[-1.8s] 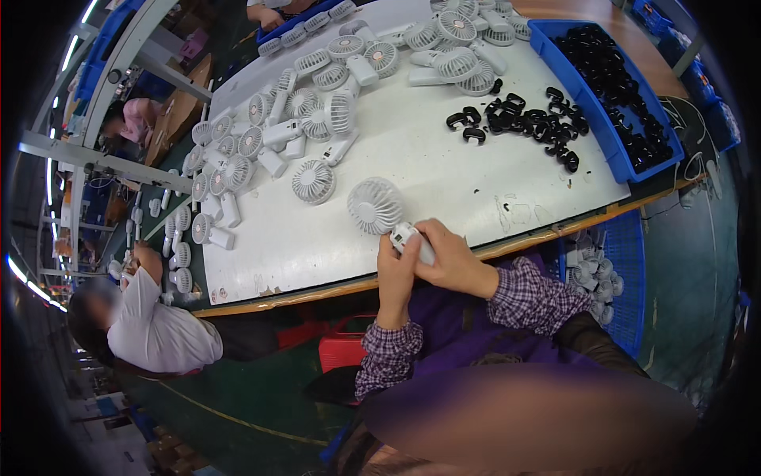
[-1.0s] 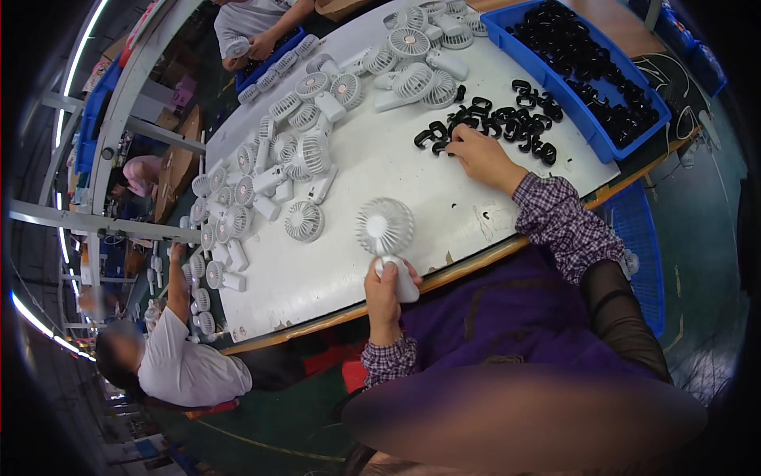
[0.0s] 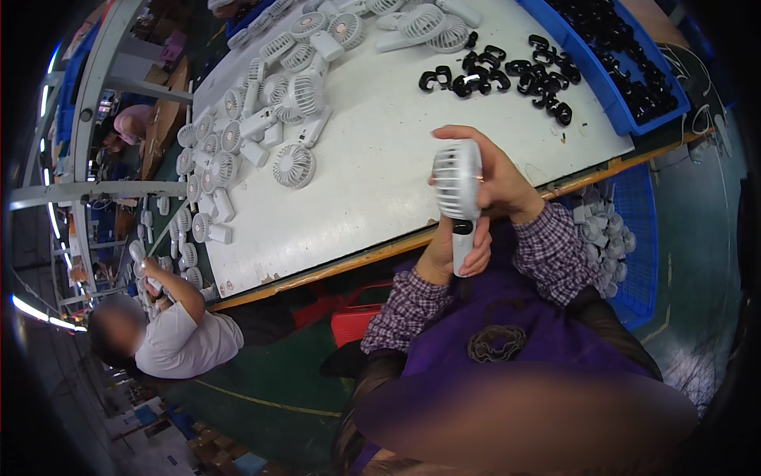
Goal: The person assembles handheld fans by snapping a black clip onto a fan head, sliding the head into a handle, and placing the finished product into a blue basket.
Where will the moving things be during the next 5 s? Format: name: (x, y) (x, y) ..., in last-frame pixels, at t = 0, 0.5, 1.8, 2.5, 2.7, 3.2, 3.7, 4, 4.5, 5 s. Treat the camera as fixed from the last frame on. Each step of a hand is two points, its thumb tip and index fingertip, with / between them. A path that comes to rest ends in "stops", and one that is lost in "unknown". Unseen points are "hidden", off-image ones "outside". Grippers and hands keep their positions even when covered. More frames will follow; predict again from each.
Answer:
white handheld fan: (459, 200) (468, 187) hidden hidden hidden hidden hidden hidden hidden hidden
white handheld fan: (300, 157) (300, 157) (455, 208) (428, 214) (411, 201) (416, 168) (439, 182) (464, 186) (462, 183) (481, 199)
black plastic clip: (463, 226) (469, 201) hidden hidden hidden hidden hidden hidden hidden hidden
black plastic clip: (427, 81) (427, 81) (427, 81) (427, 81) (425, 110) (418, 200) (428, 213) (454, 221) (458, 216) (461, 231)
left hand: (439, 196)/(478, 234) (459, 227)/(490, 234) (406, 183)/(423, 188) (396, 228)/(422, 236) (388, 223)/(415, 224) (419, 211)/(414, 196) (420, 209)/(439, 208) (442, 218)/(458, 216) (459, 216)/(455, 216) (456, 218)/(467, 227)
right hand: (480, 199)/(441, 131) (483, 196)/(455, 181) (478, 251)/(484, 180) (417, 115)/(430, 117) (421, 78)/(431, 75) (437, 208)/(435, 218) (468, 194)/(458, 158) (489, 196)/(466, 154) (473, 230)/(480, 213) (501, 216)/(499, 168)

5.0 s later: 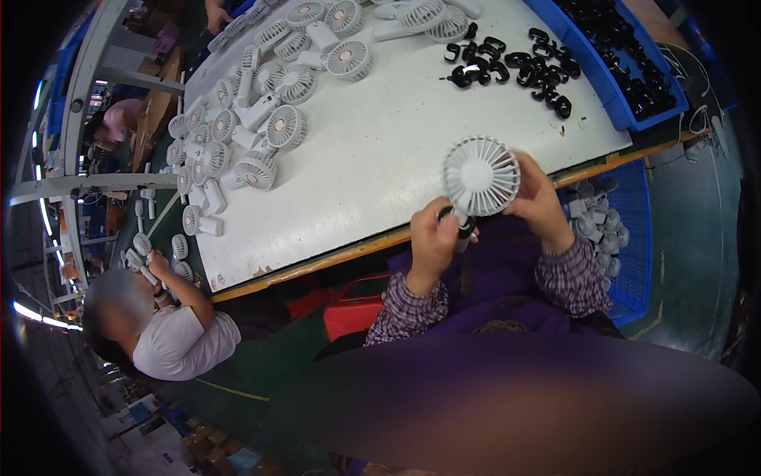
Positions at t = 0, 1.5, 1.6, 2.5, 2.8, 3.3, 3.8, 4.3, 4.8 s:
white handheld fan: (250, 174) (255, 181) (251, 187) (421, 215) (378, 187) (414, 144) (474, 179) (469, 171) (614, 224)
black plastic clip: hidden hidden hidden hidden hidden (440, 170) (456, 202) (468, 191) hidden
left hand: (452, 207)/(464, 217) (252, 200)/(239, 181) (254, 205)/(238, 188) (394, 218)/(417, 228) (367, 211)/(387, 206) (431, 180)/(425, 169) (438, 186)/(470, 209) (458, 209)/(493, 223) (345, 223)/(351, 220)
right hand: (499, 206)/(497, 157) (593, 217)/(592, 219) (594, 215)/(593, 218) (442, 160)/(445, 149) (461, 79)/(463, 74) (459, 176)/(461, 176) (502, 169)/(468, 120) (484, 184)/(452, 169) (618, 229)/(608, 227)

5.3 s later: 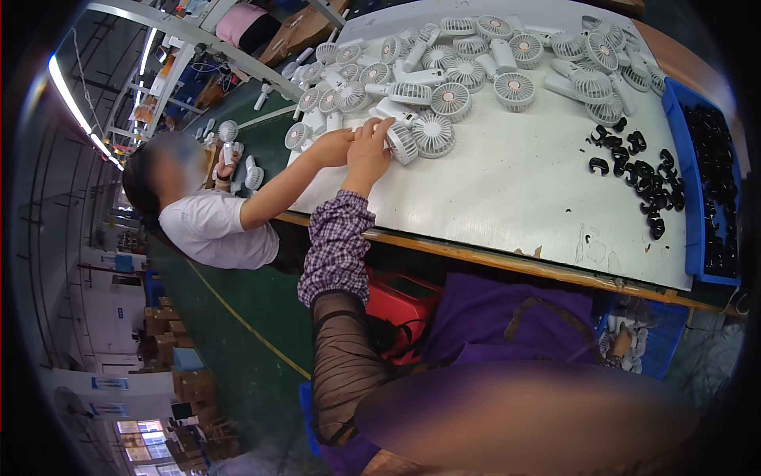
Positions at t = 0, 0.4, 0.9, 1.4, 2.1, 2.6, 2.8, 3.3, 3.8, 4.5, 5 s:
white handheld fan: (398, 142) (414, 183) (571, 280) (526, 240) (545, 195) (559, 225) (565, 225) (561, 229) (573, 245) (638, 334) hidden
black plastic clip: (599, 165) (599, 165) (599, 165) (606, 167) (534, 230) (541, 248) (547, 250) (543, 254) (560, 261) hidden hidden
left hand: (386, 148)/(384, 125) (403, 195)/(405, 172) (544, 289)/(555, 250) (498, 238)/(507, 256) (545, 239)/(532, 222) (545, 256)/(539, 249) (553, 260)/(545, 253) (548, 258)/(539, 255) (555, 247)/(569, 283) (592, 319)/(591, 328) (463, 207)/(465, 213)
right hand: (625, 323)/(624, 326) (649, 337)/(649, 335) (579, 274)/(583, 248) (616, 188)/(609, 176) (553, 243)/(543, 242) (557, 259)/(558, 260) (566, 258)/(565, 254) (560, 263)/(559, 256) (585, 226)/(582, 207) (623, 335)/(624, 314) (613, 406)/(610, 403)

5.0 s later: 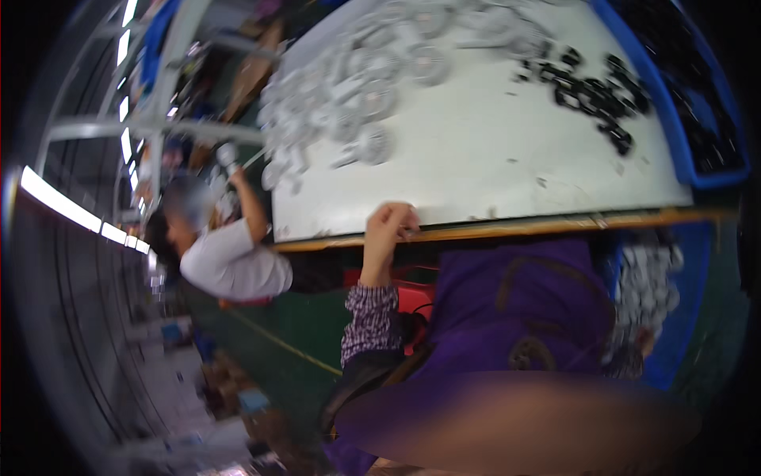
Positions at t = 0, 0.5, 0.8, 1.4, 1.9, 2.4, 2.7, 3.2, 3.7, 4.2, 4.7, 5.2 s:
white handheld fan: (366, 146) (376, 159) (505, 205) (413, 178) (461, 162) (494, 193) (521, 192) (654, 267) hidden hidden hidden hidden
white handheld fan: (505, 32) (505, 32) (505, 32) (505, 32) (505, 32) (505, 32) (505, 32) (505, 32) (475, 48) (468, 232) (489, 216) (491, 220)
black plastic clip: hidden hidden hidden (517, 68) (468, 193) (478, 214) (516, 206) (644, 277) hidden hidden hidden hidden
left hand: (403, 206)/(409, 209) (380, 189)/(364, 174) (508, 226)/(491, 199) (418, 204)/(423, 194) (469, 199)/(466, 190) (468, 194)/(494, 220) (508, 226)/(531, 237) (545, 188)/(547, 183) (465, 67)/(461, 37) (445, 198)/(455, 188) (503, 242)/(510, 234) (481, 235)/(485, 246)
right hand: (651, 324)/(648, 321) (653, 244)/(651, 238) (505, 208)/(511, 160) (520, 81)/(517, 78) (483, 205)/(485, 209) (526, 196)/(530, 171) (541, 175)/(531, 150) (650, 282)/(638, 261) (625, 287)/(625, 290) (521, 270)/(500, 238) (524, 251)/(529, 220) (592, 195)/(588, 179)

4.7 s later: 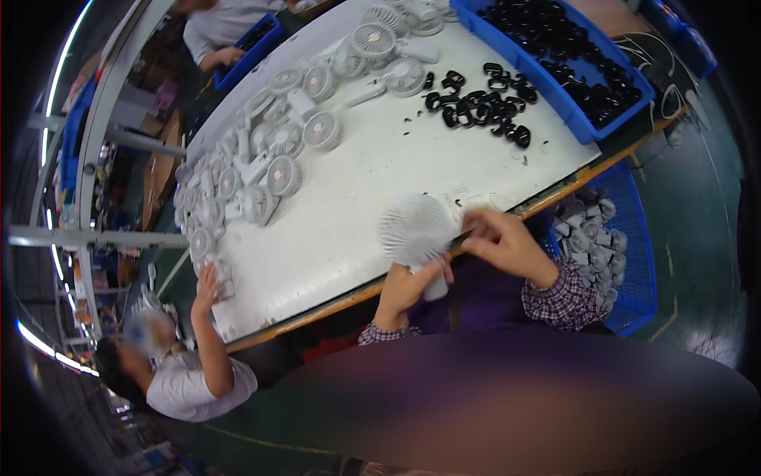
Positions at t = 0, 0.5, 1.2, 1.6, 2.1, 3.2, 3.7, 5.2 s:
white handheld fan: (420, 242) (425, 246) (414, 221) (421, 202) (437, 189) (471, 213) hidden hidden
white handheld fan: (319, 130) (319, 130) (319, 130) (319, 130) (319, 130) (319, 130) (321, 129) (401, 222)
black plastic clip: (522, 137) (522, 137) (524, 147) (516, 143) (451, 219) (471, 229) hidden hidden
left hand: (439, 261)/(445, 252) (419, 262)/(427, 271) (412, 245)/(421, 243) (423, 227)/(430, 224) (452, 227)/(444, 213) (467, 248)/(489, 255) (307, 143)/(308, 119) (389, 240)/(412, 240)
right hand: (462, 262)/(458, 234) (509, 190)/(502, 178) (537, 150)/(527, 143) (521, 160)/(519, 148) (470, 223)/(471, 223) (486, 225)/(460, 211) (595, 264)/(591, 265) (474, 123)/(471, 119)

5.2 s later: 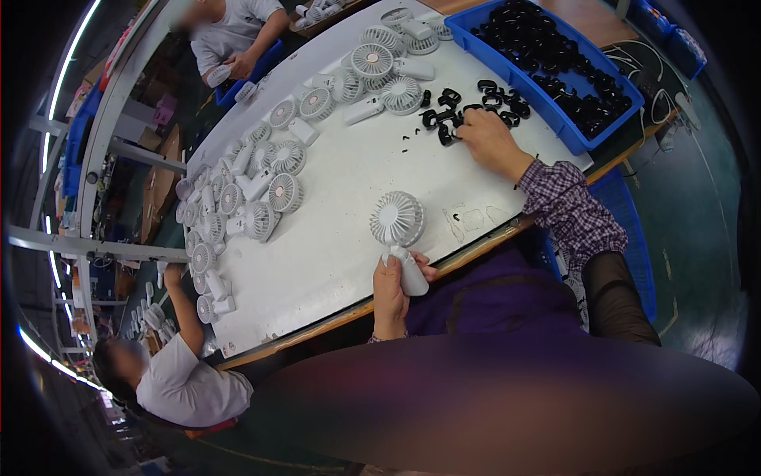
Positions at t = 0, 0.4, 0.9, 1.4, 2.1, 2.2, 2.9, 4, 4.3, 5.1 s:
white handheld fan: (401, 236) (417, 207) (458, 228) (448, 222) hidden hidden hidden hidden hidden hidden
white handheld fan: (254, 221) (254, 221) (254, 221) (254, 221) (258, 218) (258, 218) (445, 240) (423, 207) (446, 215) (589, 247)
black plastic clip: (461, 120) (429, 231) (451, 255) (452, 238) hidden hidden hidden hidden hidden hidden
black plastic clip: hidden hidden hidden hidden hidden hidden hidden (426, 236) (447, 240) hidden
left hand: (389, 254)/(412, 253) (431, 235)/(425, 232) (435, 243)/(463, 251) (444, 259)/(473, 266) (245, 232)/(238, 214) (248, 229)/(242, 212) (454, 258)/(442, 248) (431, 236)/(427, 239) (429, 223)/(474, 251) (277, 273)/(266, 261)
right hand: (470, 138)/(467, 134) (448, 236)/(448, 237) (481, 235)/(453, 192) (463, 231)/(440, 214) (588, 265)/(587, 267) (585, 265)/(586, 266) (449, 231)/(441, 202) (452, 228)/(452, 224) (450, 203)/(437, 165) (601, 252)/(588, 248)

